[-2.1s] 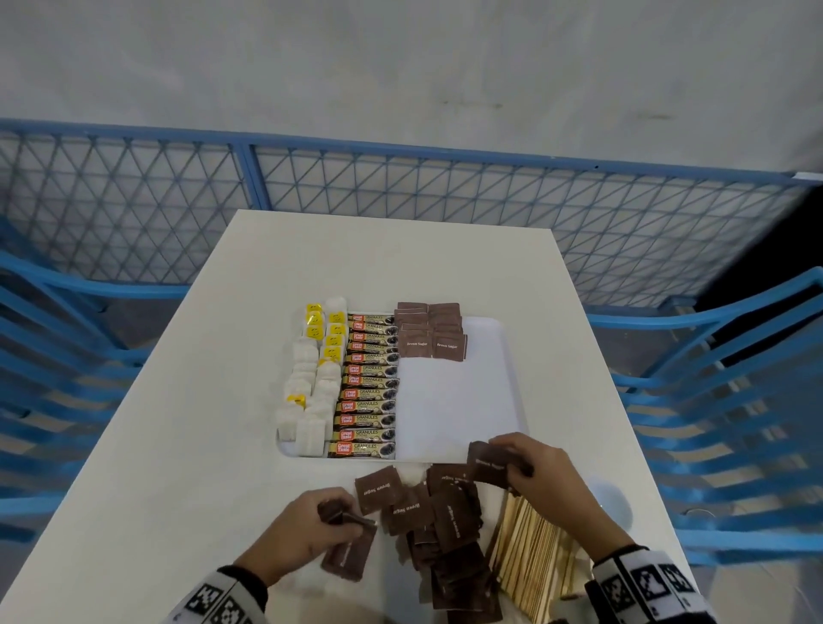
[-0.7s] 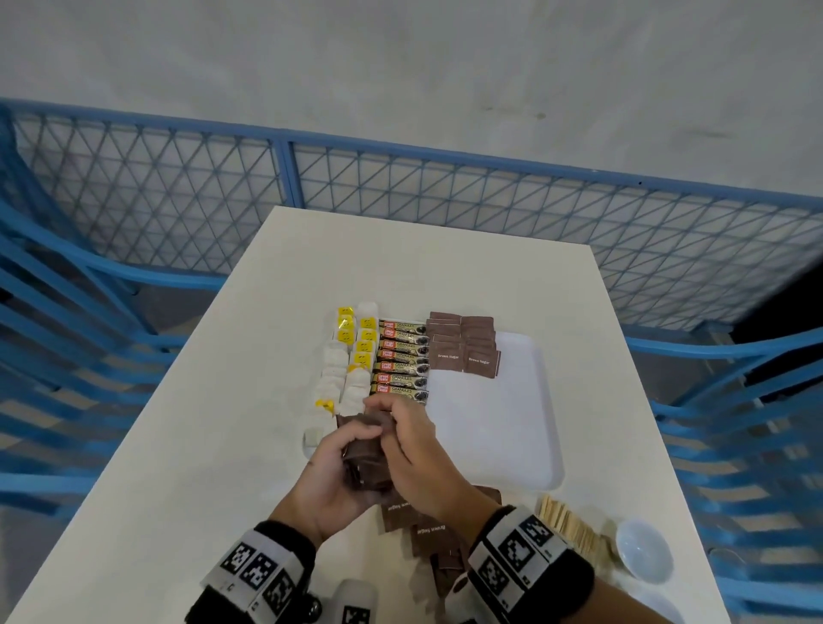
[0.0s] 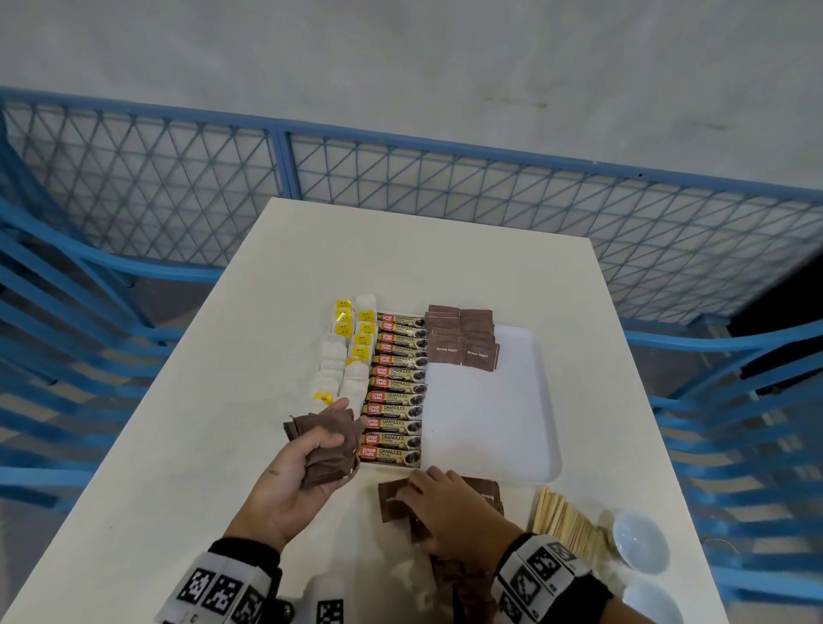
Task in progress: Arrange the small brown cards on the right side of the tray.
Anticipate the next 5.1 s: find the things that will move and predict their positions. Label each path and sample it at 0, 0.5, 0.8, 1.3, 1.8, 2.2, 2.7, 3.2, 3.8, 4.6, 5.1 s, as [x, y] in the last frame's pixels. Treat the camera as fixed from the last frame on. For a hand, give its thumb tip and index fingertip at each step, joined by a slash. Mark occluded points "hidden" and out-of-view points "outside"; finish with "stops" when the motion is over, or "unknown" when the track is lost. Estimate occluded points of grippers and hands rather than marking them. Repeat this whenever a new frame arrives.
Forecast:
stack of brown sugar packets: [327, 445] [329, 446] [334, 445] [335, 436] [360, 423] [357, 417] [357, 416] [358, 409] stops
small bunch of brown sugar packets: [397, 499] [387, 504] [385, 508] [408, 454] [412, 441] hidden hidden hidden hidden hidden hidden
brown sugar packet: hidden hidden hidden hidden hidden [410, 412] [461, 373] [447, 354] [441, 351] stops
brown sugar packet: hidden hidden hidden hidden hidden hidden hidden hidden hidden [436, 368] [485, 356]
left hand: [343, 455]/[356, 401] [348, 449]/[364, 411] [359, 449]/[367, 411] [359, 439]/[363, 399] [405, 437]/[395, 387] [388, 424]/[381, 379] [371, 410]/[370, 379] [369, 402]/[370, 375] [379, 395]/[377, 369] [391, 394]/[386, 373] [385, 390]/[380, 369]
right hand: [416, 532]/[398, 486] [404, 508]/[394, 496] [394, 511]/[387, 476] [403, 445]/[405, 430] [397, 422]/[411, 407] [409, 421]/[418, 417] [468, 386]/[465, 375] [455, 361]/[463, 357] [446, 347]/[458, 353] [456, 360]/[447, 370] [491, 361]/[500, 357]

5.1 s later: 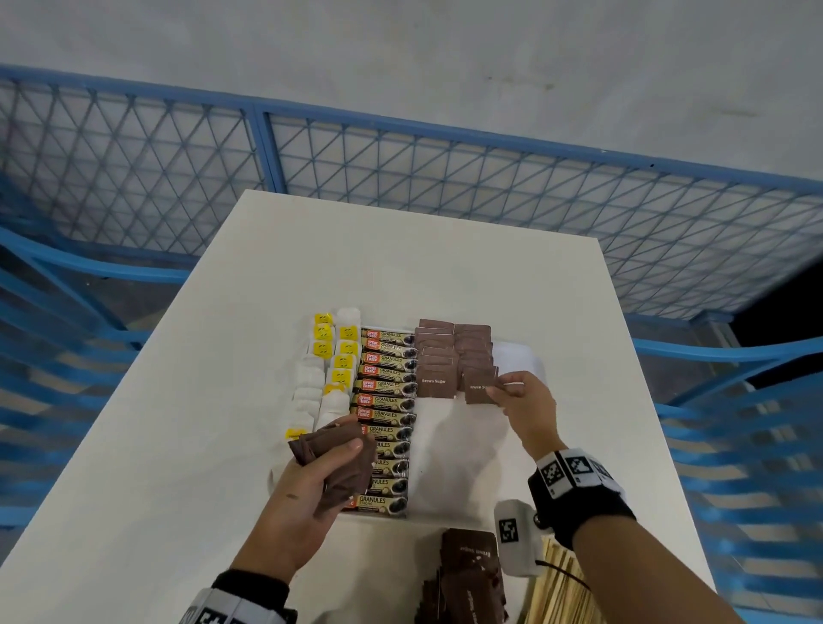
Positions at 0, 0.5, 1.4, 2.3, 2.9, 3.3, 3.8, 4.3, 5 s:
stack of brown sugar packets: [336, 461] [341, 456] [349, 457] [331, 470] [326, 461] [336, 463] [346, 470] [353, 476] [354, 467]
brown sugar packet: hidden hidden hidden [419, 408] [436, 389] stops
brown sugar packet: hidden hidden hidden hidden hidden hidden hidden [423, 419] [475, 392]
left hand: [363, 443]/[359, 410] [365, 440]/[364, 408] [374, 437]/[380, 407] [350, 453]/[362, 427] [340, 446]/[350, 419] [355, 448]/[356, 419] [365, 448]/[378, 434] [379, 475]/[378, 443] [372, 457]/[375, 435]
right hand: [489, 389]/[499, 385] [482, 386]/[502, 370] [388, 423]/[392, 419] [431, 425]/[431, 420] [446, 396]/[456, 394] [445, 393]/[461, 390] [366, 461]/[378, 455] [429, 432]/[428, 424] [482, 397]/[492, 398]

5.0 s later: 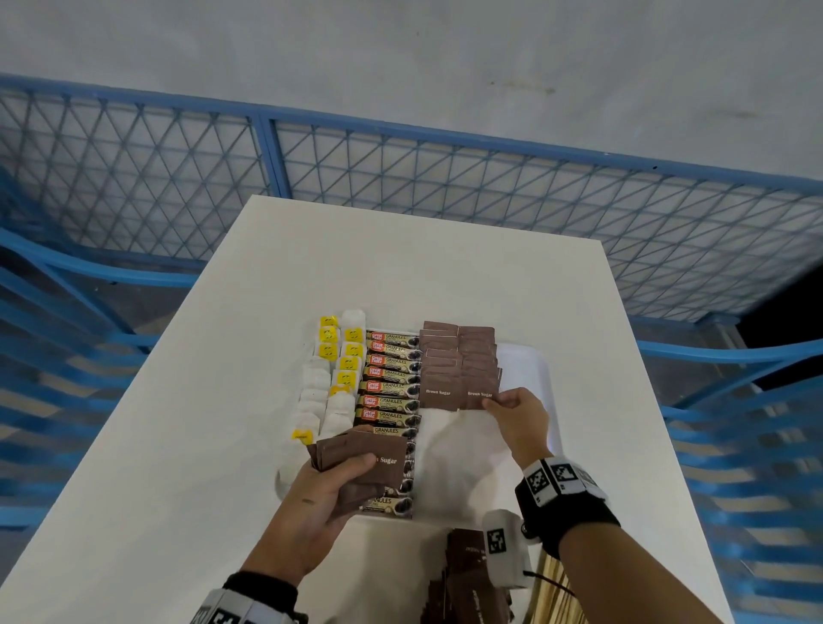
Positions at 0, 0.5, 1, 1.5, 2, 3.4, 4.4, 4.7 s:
stack of brown sugar packets: [360, 467] [362, 464] [339, 473] [345, 467] [348, 469] [354, 470] [356, 478] [359, 480]
brown sugar packet: hidden hidden [387, 449] [445, 400] stops
left hand: [377, 457]/[380, 436] [381, 457]/[383, 430] [364, 470]/[380, 436] [362, 465]/[366, 431] [367, 463]/[365, 426] [374, 454]/[375, 433] [383, 462]/[392, 444] [389, 466]/[397, 448]
right hand: [487, 398]/[497, 400] [424, 410]/[421, 429] [396, 462]/[399, 457] [457, 416]/[463, 411] [451, 408]/[465, 407] [497, 412]/[502, 409] [399, 461]/[405, 464] [415, 461]/[417, 463]

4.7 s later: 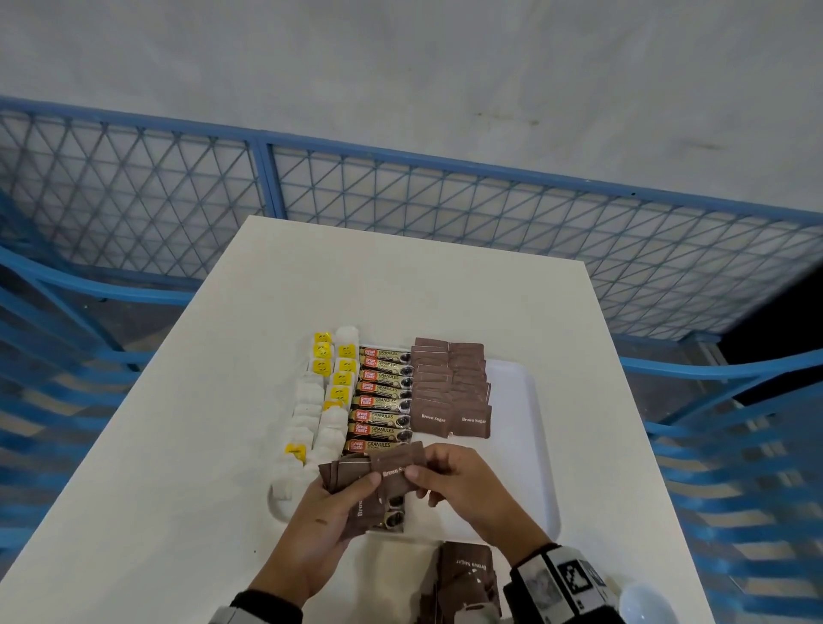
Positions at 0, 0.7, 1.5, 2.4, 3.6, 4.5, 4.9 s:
stack of brown sugar packets: [352, 490] [350, 488] [346, 490] [343, 490] [349, 482] [395, 455] [418, 428]
brown sugar packet: [399, 467] [475, 424] [475, 428] [475, 428] [475, 428] hidden hidden
brown sugar packet: hidden hidden [380, 483] [390, 475] [428, 420] [445, 425] [445, 425]
left hand: [381, 477]/[390, 459] [359, 480]/[373, 458] [376, 478]/[382, 453] [373, 470]/[378, 455] [365, 466]/[364, 444] [409, 450]/[409, 440] [421, 428]/[425, 417]
right hand: [407, 472]/[409, 474] [482, 431]/[494, 437] [386, 476]/[385, 457] [399, 472]/[397, 444] [414, 414]/[422, 429] [493, 448]/[493, 439] [484, 439]/[491, 438]

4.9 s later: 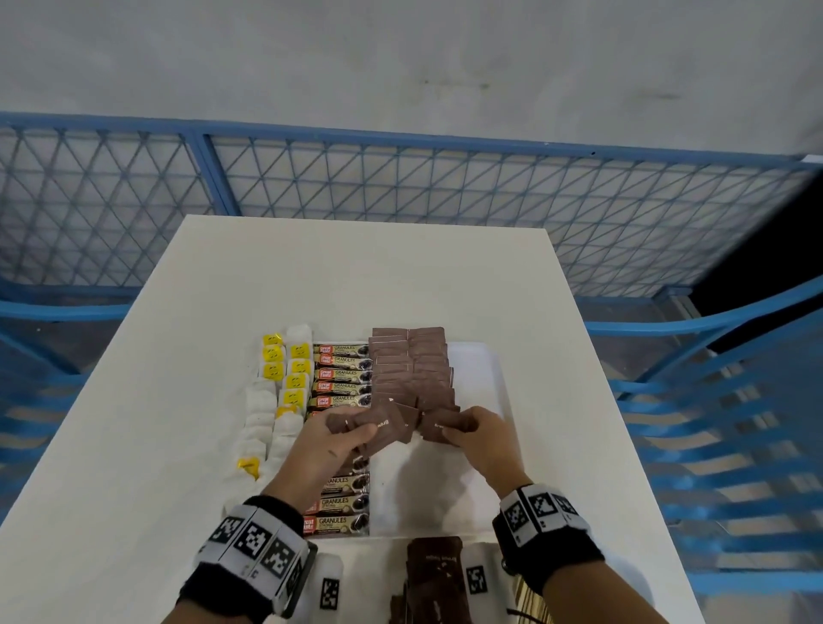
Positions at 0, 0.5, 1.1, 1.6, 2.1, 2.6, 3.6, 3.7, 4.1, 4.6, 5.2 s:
stack of brown sugar packets: [370, 427] [382, 413] [360, 453] [366, 437] [399, 426] [400, 424] [393, 442] [393, 442] [393, 442] [393, 442] hidden
brown sugar packet: [445, 426] [434, 416] [418, 418] [443, 428] [435, 428] stops
handful of brown sugar packets: hidden hidden hidden hidden hidden hidden [428, 618] [428, 621] [437, 602] [387, 602] [331, 530]
left hand: [375, 427]/[379, 414] [379, 417]/[380, 410] [362, 428]/[390, 418] [369, 442]/[385, 417] [396, 423]/[401, 414] [397, 417]/[405, 397] outside/[426, 577] outside/[423, 592] [417, 609]/[426, 586] [370, 588]/[388, 592] [278, 539]/[363, 488]
right hand: [448, 427]/[456, 425] [434, 418]/[454, 401] [424, 417]/[424, 416] [448, 429]/[452, 419] [438, 423]/[442, 411] [440, 414]/[444, 403] outside/[434, 577] outside/[437, 586] [477, 585]/[482, 563] [395, 604]/[404, 574] [345, 511]/[352, 460]

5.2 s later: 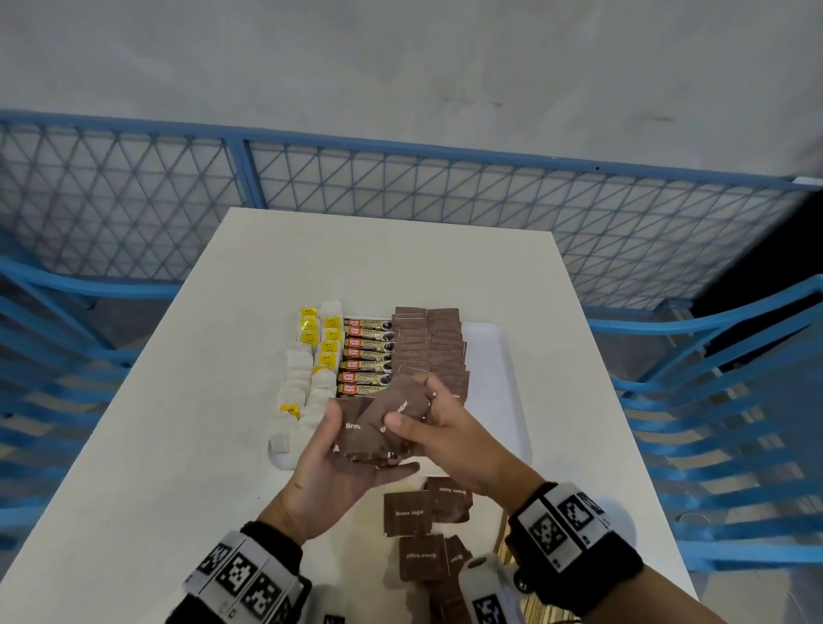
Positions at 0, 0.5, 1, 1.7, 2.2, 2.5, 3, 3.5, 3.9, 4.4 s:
handful of brown sugar packets: [378, 425] [361, 429] [360, 431] [327, 434] [317, 435] [322, 436] [336, 441] [331, 441] [341, 438] [341, 437]
brown sugar packet: hidden hidden [387, 417] [434, 404] [412, 398] [409, 399] [397, 388] stops
brown sugar packet: hidden hidden hidden hidden hidden hidden hidden [388, 408] [453, 396] [449, 398]
left hand: [351, 404]/[402, 397] [366, 413]/[390, 407] [380, 439]/[391, 416] [345, 428]/[353, 410] [333, 425]/[347, 408] [341, 429]/[347, 414] [349, 429]/[368, 422] [350, 439]/[353, 424] [355, 443]/[358, 426] [352, 445]/[355, 428]
right hand: [386, 417]/[390, 385] [364, 431]/[359, 385] [380, 432]/[392, 421] [445, 415]/[435, 406] [416, 411]/[424, 410] [417, 406]/[434, 398] [343, 448]/[340, 398] [397, 415]/[384, 410] [463, 407]/[466, 405] [457, 406]/[469, 405]

